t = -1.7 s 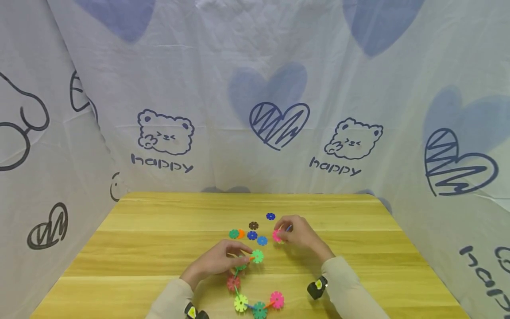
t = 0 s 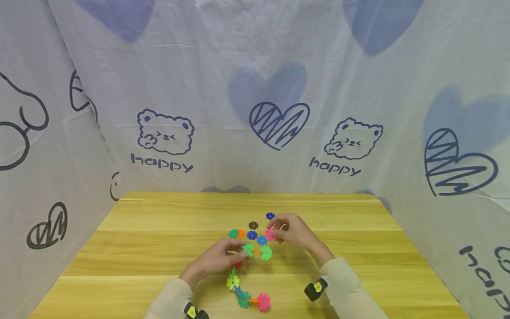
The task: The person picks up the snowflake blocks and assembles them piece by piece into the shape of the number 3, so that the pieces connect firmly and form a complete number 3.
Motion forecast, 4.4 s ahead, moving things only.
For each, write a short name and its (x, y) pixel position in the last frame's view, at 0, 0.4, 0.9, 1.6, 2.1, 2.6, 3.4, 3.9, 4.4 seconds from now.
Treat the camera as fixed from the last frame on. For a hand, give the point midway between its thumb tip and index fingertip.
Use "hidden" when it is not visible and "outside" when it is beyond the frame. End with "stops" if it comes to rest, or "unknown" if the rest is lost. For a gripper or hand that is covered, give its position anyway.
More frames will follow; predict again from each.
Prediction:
multicolored snowflake block assembly: (249, 250) (252, 255) (254, 258) (254, 264) (253, 266) (252, 270) (254, 268) (251, 269) (246, 273)
pink snowflake block: (270, 235) (268, 238) (263, 244) (259, 254) (257, 257) (256, 261) (256, 259) (256, 259) (253, 263)
left hand: (248, 244) (248, 249) (251, 252) (251, 258) (251, 260) (250, 263) (253, 257) (252, 259) (249, 263)
right hand: (266, 228) (264, 231) (259, 239) (257, 249) (256, 252) (253, 256) (255, 253) (256, 251) (280, 228)

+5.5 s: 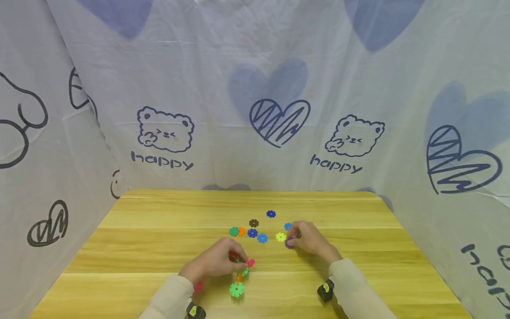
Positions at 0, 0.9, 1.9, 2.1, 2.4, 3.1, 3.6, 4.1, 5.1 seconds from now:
purple snowflake block: (290, 243) (261, 259) (261, 261) (261, 261) (261, 259) (258, 257) (256, 256) (254, 254) (249, 254)
left hand: (247, 262) (249, 262) (250, 264) (250, 262) (251, 259) (249, 259) (249, 256) stops
right hand: (284, 236) (257, 249) (256, 252) (256, 251) (256, 248) (255, 247) (257, 248) (256, 245) (266, 231)

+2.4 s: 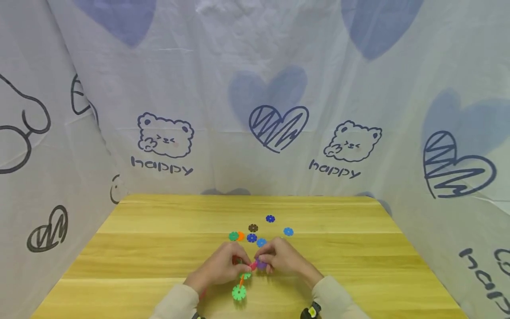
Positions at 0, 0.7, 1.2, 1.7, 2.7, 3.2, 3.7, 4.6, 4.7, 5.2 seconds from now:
purple snowflake block: (261, 264) (258, 262) (256, 260) (254, 259) (249, 259) (248, 259) (248, 260) (247, 255) stops
left hand: (251, 264) (249, 264) (249, 261) (251, 257) (248, 258) (248, 257) (249, 257) (249, 252) stops
right hand: (255, 253) (255, 252) (257, 253) (256, 250) (265, 236) (260, 238) (260, 238) (259, 243) stops

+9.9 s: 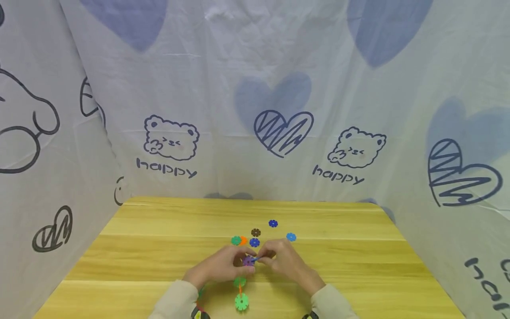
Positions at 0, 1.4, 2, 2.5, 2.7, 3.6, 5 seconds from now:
yellow snowflake block: hidden (278, 251) (262, 248) (260, 251) (259, 253) (258, 253) (252, 246)
left hand: (255, 258) (249, 250) (250, 251) (250, 253) (250, 254) (251, 250) (247, 242)
right hand: (256, 254) (272, 245) (258, 239) (256, 243) (255, 243) (256, 245) (286, 230)

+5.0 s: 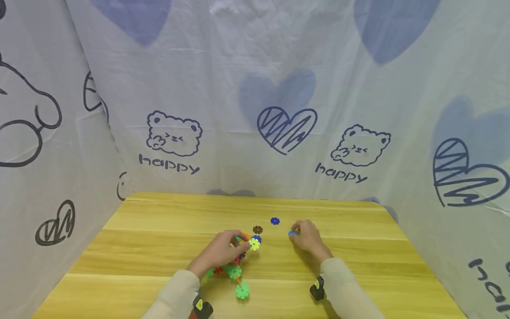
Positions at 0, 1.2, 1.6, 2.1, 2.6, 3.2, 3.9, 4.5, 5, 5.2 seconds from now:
multicolored snowflake block assembly: (235, 272) (242, 274) (242, 277) (244, 278) (244, 276) (243, 276) (244, 278) (241, 283) (245, 283) (245, 287)
pink snowflake block: hidden (243, 265) (242, 266) (245, 268) (245, 267) (244, 266) (244, 269) (242, 273) stops
purple snowflake block: (241, 255) (243, 257) (243, 258) (246, 260) (244, 259) (243, 259) (245, 262) (242, 265) stops
light blue snowflake block: (292, 233) (273, 241) (266, 242) (265, 244) (264, 242) (262, 243) (264, 247) (261, 248) stops
right hand: (288, 228) (271, 237) (263, 239) (262, 241) (259, 240) (259, 240) (260, 244) stops

